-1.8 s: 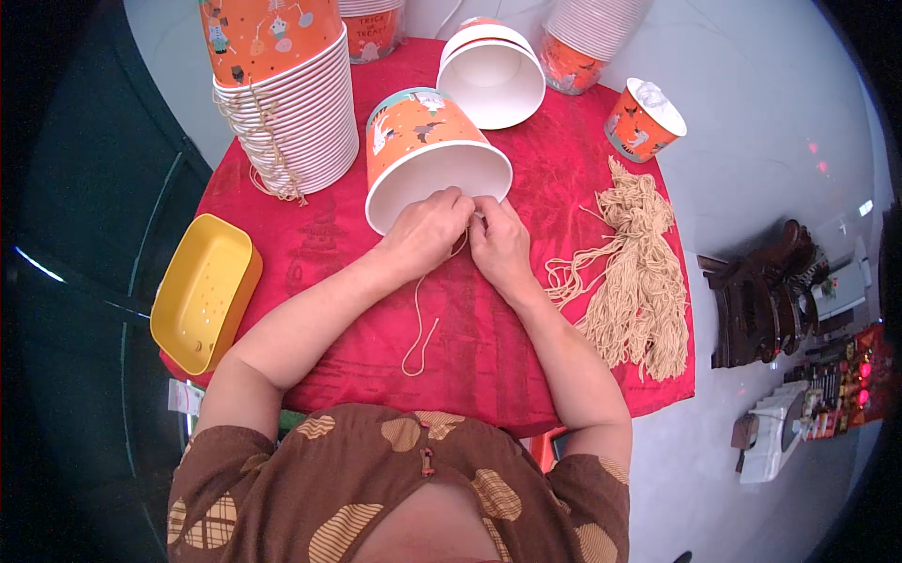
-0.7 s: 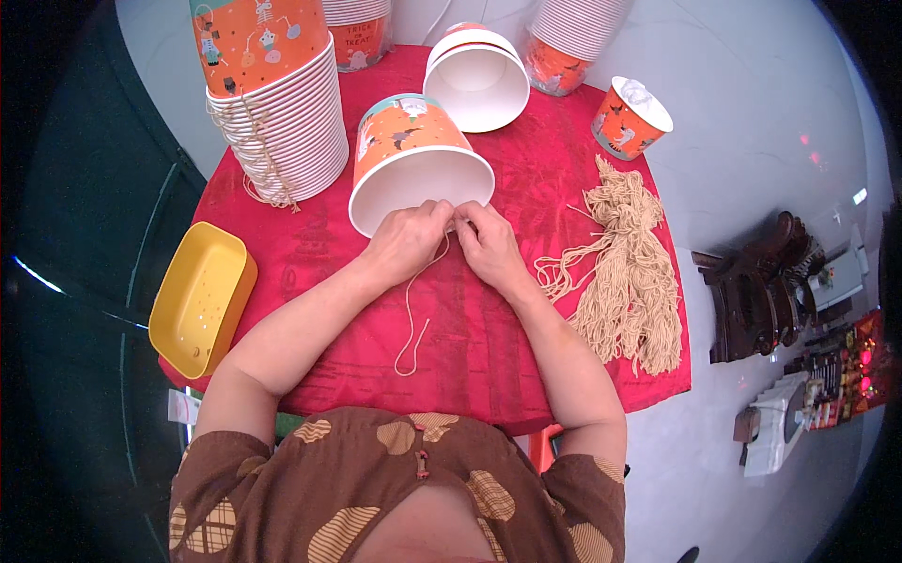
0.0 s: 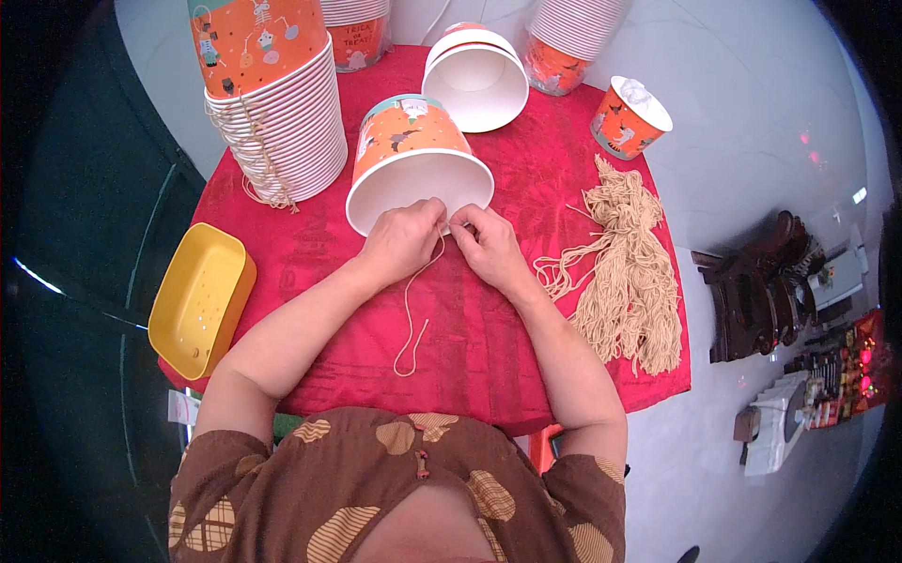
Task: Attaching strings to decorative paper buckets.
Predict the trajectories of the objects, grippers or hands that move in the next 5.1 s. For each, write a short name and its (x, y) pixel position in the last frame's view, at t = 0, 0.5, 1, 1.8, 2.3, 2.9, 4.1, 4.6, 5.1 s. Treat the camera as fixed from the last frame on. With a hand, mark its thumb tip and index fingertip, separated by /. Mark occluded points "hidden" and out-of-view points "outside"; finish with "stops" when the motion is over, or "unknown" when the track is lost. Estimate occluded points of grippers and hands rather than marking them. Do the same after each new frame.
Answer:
beige twine string: (410, 321) (412, 318) (412, 310) (418, 313) (420, 311) (420, 313) (428, 316) stops
left hand: (439, 224)/(435, 219) (429, 211)/(429, 211) (435, 225)/(430, 231) (446, 235)/(444, 231) (449, 233)/(446, 227) (452, 224)/(448, 223) (440, 205)/(449, 213) (439, 226)/(437, 221) (439, 230)/(437, 226)

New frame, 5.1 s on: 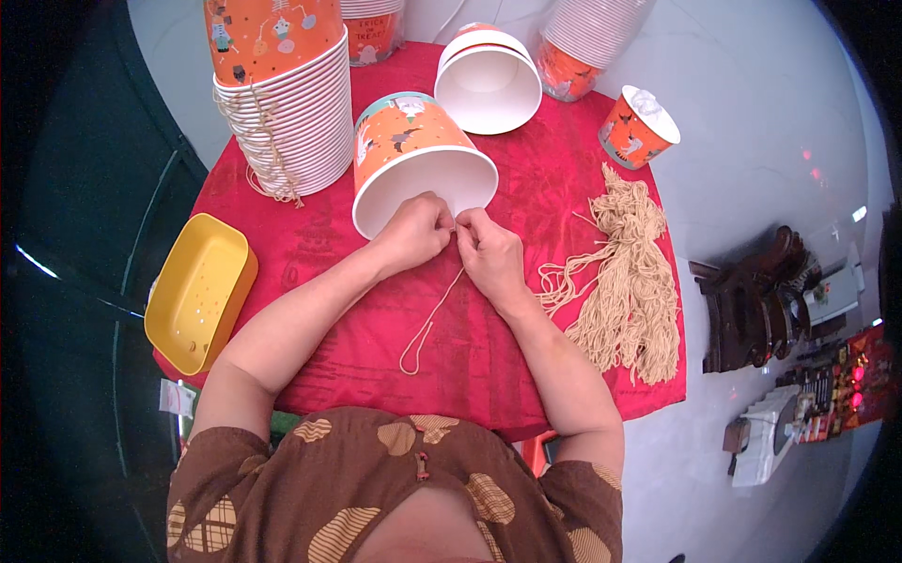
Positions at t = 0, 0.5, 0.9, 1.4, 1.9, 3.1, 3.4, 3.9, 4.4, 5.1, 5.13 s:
orange decorated paper bucket: (420, 156) (419, 157) (418, 156) (420, 156) (418, 155) (413, 156) (419, 154) (427, 158) (503, 163) (430, 65) (427, 61)
beige twine string: (428, 320) (428, 320) (427, 320) (428, 318) (428, 320) (428, 315) (433, 307) (436, 301) (486, 264) (507, 207) (505, 205)
left hand: (444, 231)/(442, 228) (442, 227)/(440, 226) (444, 228)/(438, 225) (446, 229)/(438, 231) (436, 227)/(431, 228) (434, 218)/(427, 211) (436, 219)/(432, 214) (456, 247)/(450, 243) (467, 227)/(428, 228) (380, 120)/(391, 145) (379, 117)/(392, 140)
right hand: (463, 226)/(466, 222) (458, 232)/(458, 227) (460, 229)/(459, 225) (460, 226)/(460, 227) (460, 236)/(464, 231) (458, 247)/(458, 241) (467, 224)/(477, 234) (482, 206)/(480, 223) (561, 161)/(564, 165) (516, 153)/(526, 137) (512, 159)/(518, 150)

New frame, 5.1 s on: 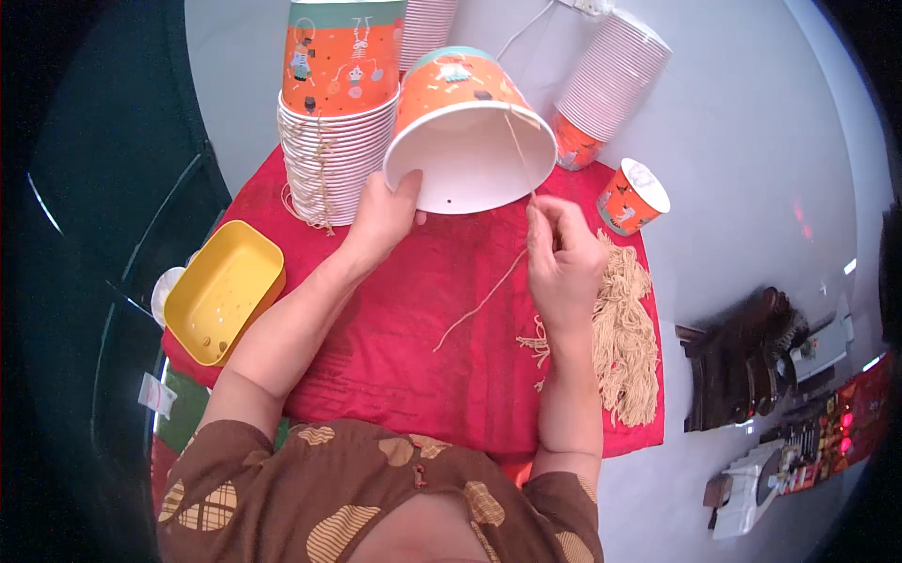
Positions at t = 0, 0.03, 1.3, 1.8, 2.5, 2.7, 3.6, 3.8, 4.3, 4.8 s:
orange decorated paper bucket: (465, 131) (463, 127) (453, 116) (426, 117) (420, 118) (416, 116) (428, 128) (438, 133) (448, 138) (452, 138)
beige twine string: (519, 258) (518, 256) (452, 202) (453, 209) (463, 165) (458, 162) (453, 233) (455, 240) stops
left hand: (418, 172)/(423, 195) (418, 169)/(424, 190) (451, 182)/(456, 192) (441, 181)/(458, 193) (438, 179)/(457, 192) (436, 176)/(453, 192) (430, 186)/(433, 228) (429, 188)/(434, 240) (433, 190)/(440, 246) (443, 198)/(442, 248)
right hand: (531, 215)/(540, 203) (527, 220)/(533, 213) (561, 195)/(550, 191) (569, 195)/(566, 180) (578, 202)/(578, 188) (579, 202)/(577, 190) (552, 222)/(558, 181) (541, 230)/(549, 185) (534, 238)/(540, 192) unknown

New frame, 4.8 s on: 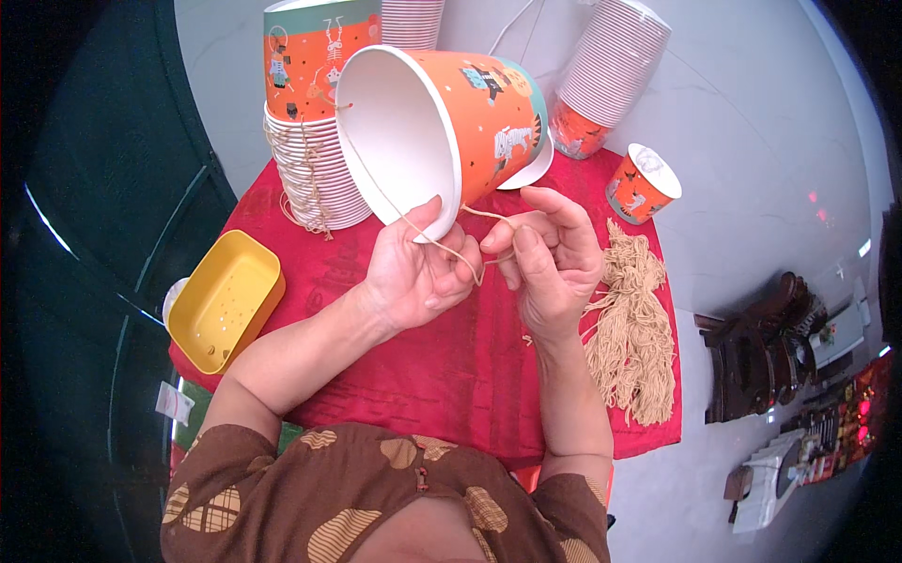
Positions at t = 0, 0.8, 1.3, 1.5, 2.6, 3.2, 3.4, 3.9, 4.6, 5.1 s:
orange decorated paper bucket: (437, 132) (412, 136) (463, 160) (475, 169) (423, 218) (424, 218) (424, 218) (444, 212) stops
beige twine string: (448, 246) (445, 240) (436, 223) (481, 233) (451, 292) (451, 294) (451, 294) (467, 304) (467, 295) (449, 306)
left hand: (433, 196)/(432, 249) (421, 187)/(469, 207) (451, 206)/(466, 226) (500, 274)/(480, 292) (442, 267)/(438, 267) (445, 276)/(439, 270) (444, 277)/(438, 272) (453, 280)/(448, 281) (459, 292)/(458, 281) (461, 288)/(456, 282)

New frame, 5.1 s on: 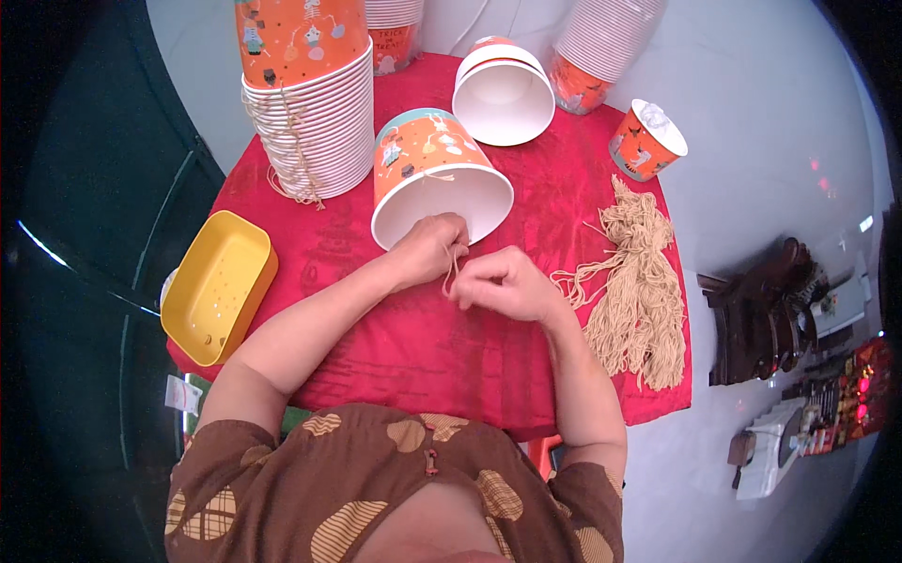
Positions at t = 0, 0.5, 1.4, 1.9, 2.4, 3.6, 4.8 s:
right hand: (463, 279)/(461, 285) (480, 246)/(479, 232) (473, 248)/(480, 251) (479, 239)/(479, 235) (479, 237)/(477, 232) (472, 244)/(477, 239) (483, 252)/(485, 247)

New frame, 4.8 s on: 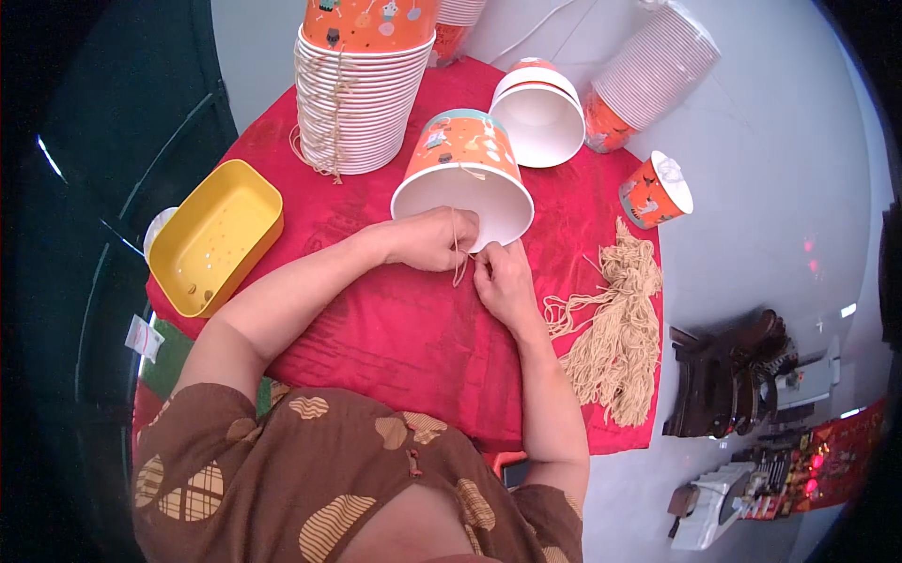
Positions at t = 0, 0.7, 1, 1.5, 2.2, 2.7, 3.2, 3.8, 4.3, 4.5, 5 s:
orange decorated paper bucket: (462, 177) (452, 179) (452, 184) (451, 184) (450, 184) (449, 183) (453, 185) (450, 184) (450, 184) (451, 183) (443, 179)
left hand: (454, 249)/(454, 249) (476, 259)/(467, 256) (467, 260)/(461, 258) (459, 259)/(459, 262) (462, 256)/(461, 261) (461, 257)/(461, 260) (463, 265)/(462, 260) (456, 260)/(461, 262) stops

